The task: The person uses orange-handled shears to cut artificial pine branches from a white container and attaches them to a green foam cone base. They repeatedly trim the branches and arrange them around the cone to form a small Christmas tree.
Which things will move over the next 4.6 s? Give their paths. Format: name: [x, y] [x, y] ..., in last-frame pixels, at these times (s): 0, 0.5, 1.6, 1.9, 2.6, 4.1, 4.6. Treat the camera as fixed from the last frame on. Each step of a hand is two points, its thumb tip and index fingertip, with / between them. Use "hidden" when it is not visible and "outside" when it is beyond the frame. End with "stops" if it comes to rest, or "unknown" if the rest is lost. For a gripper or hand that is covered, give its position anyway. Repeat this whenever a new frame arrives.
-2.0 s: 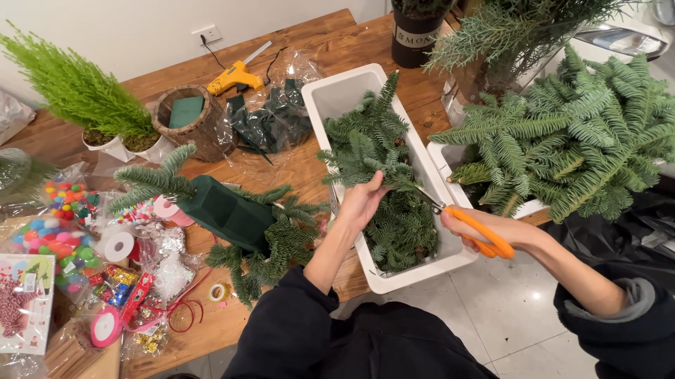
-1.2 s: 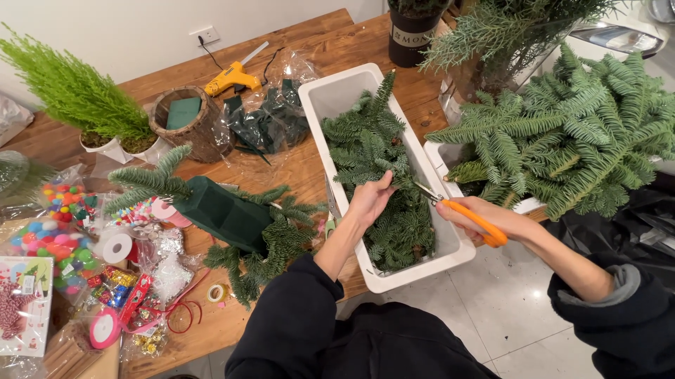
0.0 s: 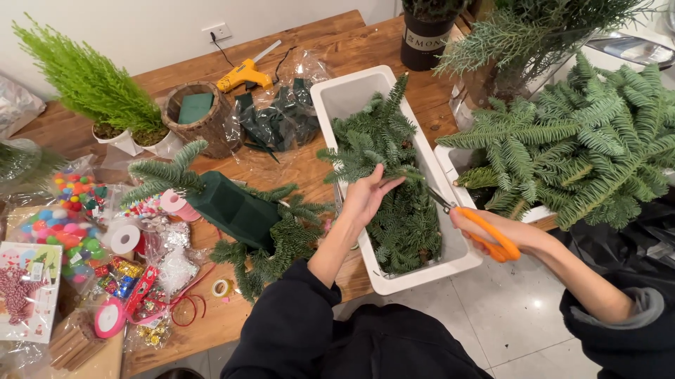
orange-handled shears: [477, 227] [469, 232] [431, 225] [375, 248] [158, 347] [139, 346] [139, 346]
small pine sprig: [362, 158] [367, 158] [376, 183] [354, 201] [235, 302] [217, 226] [209, 235]
left hand: [382, 169]/[388, 168] [388, 175]/[394, 173] [401, 194]/[407, 189] [378, 211]/[392, 206] [236, 335]/[242, 299] [216, 229]/[218, 225] [213, 235]/[215, 231]
right hand: [449, 215]/[462, 236] [442, 203]/[449, 230] [429, 196]/[445, 194] [404, 209]/[425, 205] [249, 305]/[261, 285] [174, 236]/[236, 186] [188, 219]/[232, 188]

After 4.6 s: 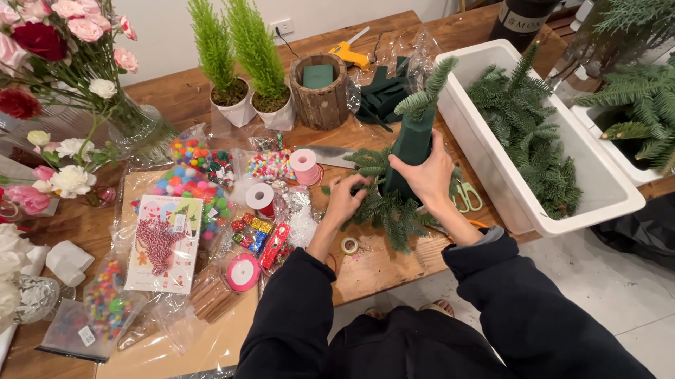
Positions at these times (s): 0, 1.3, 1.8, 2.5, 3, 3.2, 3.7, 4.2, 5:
small pine sprig: [362, 189] [358, 209] [360, 208] [366, 203] [369, 201] [365, 198] [369, 206] [369, 213] [369, 213]
left hand: [365, 190]/[369, 185] [375, 207]/[376, 201] [378, 206]/[378, 204] [386, 197]/[388, 199] [391, 197]/[391, 198] [392, 199]/[386, 194] [376, 211]/[372, 206] [339, 207]/[335, 201] outside/[674, 221]
right hand: [390, 157]/[427, 129] [392, 164]/[431, 119] [396, 162]/[425, 122] [396, 163]/[424, 126] [397, 160]/[424, 126] [396, 161]/[423, 128] [395, 160]/[421, 126] [415, 172]/[441, 121] [548, 80]/[550, 70]

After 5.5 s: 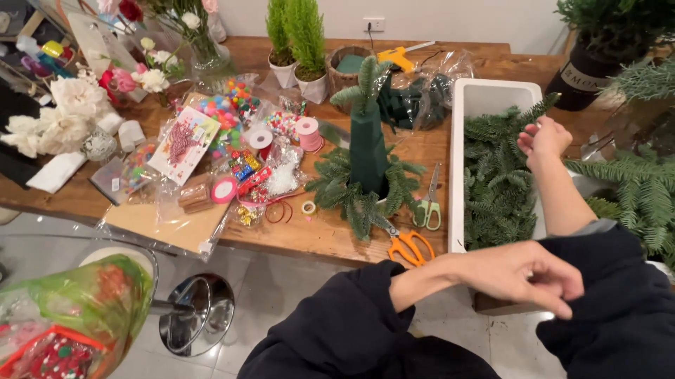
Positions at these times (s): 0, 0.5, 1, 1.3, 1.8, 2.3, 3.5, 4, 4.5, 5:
green foam cone tree: [367, 151] [367, 151] [367, 151] [368, 139] [364, 143] [354, 159] stops
long forked pine branch: hidden hidden hidden hidden hidden hidden hidden hidden [523, 155] [567, 172]
left hand: [569, 313]/[564, 307] [399, 260]/[407, 254] [348, 147]/[355, 112] [357, 143]/[372, 110] [366, 153]/[361, 120] [365, 158]/[352, 124] [231, 126]/[234, 127] [375, 171]/[372, 169] [456, 201]/[462, 197] [514, 200]/[517, 164]
right hand: [541, 118]/[538, 117] [484, 138]/[481, 131] [381, 241]/[379, 240] [381, 228]/[395, 208] [412, 184]/[408, 178] [416, 167]/[418, 165] outside/[286, 374] [556, 187]/[538, 166] [533, 167]/[547, 156] [599, 168]/[587, 166]

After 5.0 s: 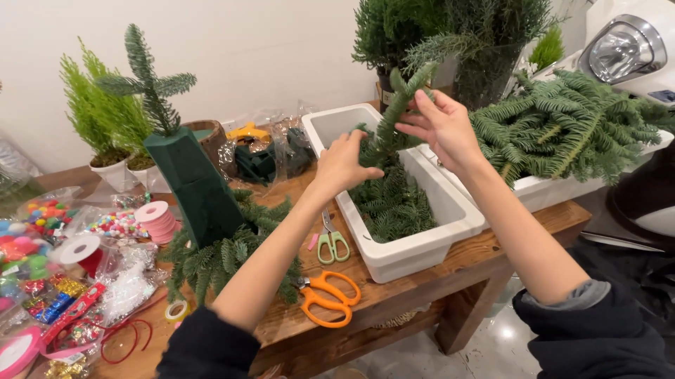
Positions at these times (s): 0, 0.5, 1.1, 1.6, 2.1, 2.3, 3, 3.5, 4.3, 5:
long forked pine branch: [399, 111] [393, 116] [377, 142] [384, 163] [383, 140] [378, 144] [249, 185] [243, 233] [249, 219] [249, 234]
left hand: [380, 172]/[365, 141] [357, 121]/[355, 118] [402, 196]/[390, 173] [383, 153]/[377, 150] [374, 127]/[367, 123] [374, 134]/[364, 122] [242, 170]/[216, 184] [227, 220]/[218, 229] [235, 215]/[226, 204] [237, 227]/[234, 218]
right hand: [416, 90]/[409, 98] [337, 294]/[338, 295] [326, 312]/[317, 275] [322, 306]/[318, 272] [319, 296]/[327, 270] [318, 288]/[325, 259] [315, 293]/[324, 266] [270, 246]/[275, 220] [288, 231]/[280, 211] [282, 250]/[272, 211]

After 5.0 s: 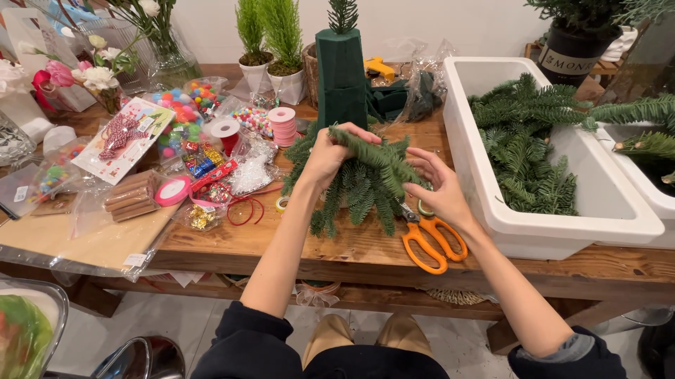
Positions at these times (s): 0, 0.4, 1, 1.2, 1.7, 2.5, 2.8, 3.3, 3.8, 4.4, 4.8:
orange-handled shears: [428, 238] [428, 238] [428, 238] [428, 238] [428, 238] [428, 238] [418, 243] [426, 236] [449, 236] [450, 240] [463, 245]
long forked pine branch: [380, 160] [380, 160] [379, 150] [384, 142] [380, 156] [375, 160] [380, 158] [382, 156] [388, 147] [395, 146] [414, 121]
left hand: [370, 149]/[371, 140] [367, 142]/[371, 144] [364, 141]/[360, 131] [371, 130]/[355, 122] [382, 138]/[366, 138] [366, 145]/[355, 156] [367, 141]/[366, 159] [368, 144]/[368, 165] [385, 142]/[381, 166] [391, 143]/[396, 162] [416, 128]/[404, 138]
right hand: [403, 186]/[407, 146] [393, 183]/[400, 149] [402, 163]/[394, 172] [404, 160]/[402, 177] [391, 173]/[391, 185] [421, 179]/[408, 186] [422, 257]/[427, 232] [422, 248]/[432, 219] [426, 235]/[428, 227] [425, 236]/[428, 230] [436, 236]/[436, 220]

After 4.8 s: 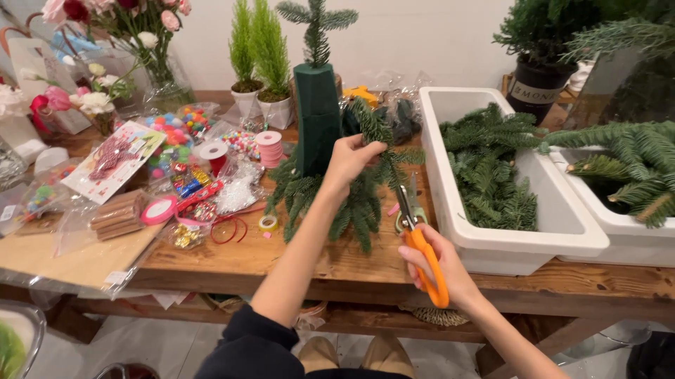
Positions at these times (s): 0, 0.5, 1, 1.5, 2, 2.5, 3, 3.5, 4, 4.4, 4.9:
orange-handled shears: [421, 253] [597, 189] [574, 197] [581, 189] [599, 196] [600, 206] [593, 208] [616, 198] [614, 195] [600, 203] [603, 197]
long forked pine branch: [381, 140] [494, 122] [485, 154] [466, 167] [484, 155] [492, 163] [490, 173] [505, 164] [515, 158] [502, 172] [508, 169]
left hand: [383, 147]/[373, 156] [501, 119]/[481, 116] [508, 160]/[501, 154] [480, 169]/[491, 156] [485, 161]/[500, 127] [501, 168]/[520, 135] [499, 175]/[519, 149] [502, 155]/[518, 132] [511, 152]/[526, 131] [505, 164]/[519, 144] [516, 166]/[532, 143]
right hand: [402, 247]/[404, 232] [558, 161]/[553, 182] [541, 157]/[532, 201] [550, 155]/[551, 200] [555, 216]/[589, 182] [554, 225]/[597, 206] [552, 225]/[577, 207] [573, 205]/[601, 205] [568, 200]/[598, 204] [561, 220]/[586, 205] [561, 212]/[582, 197]

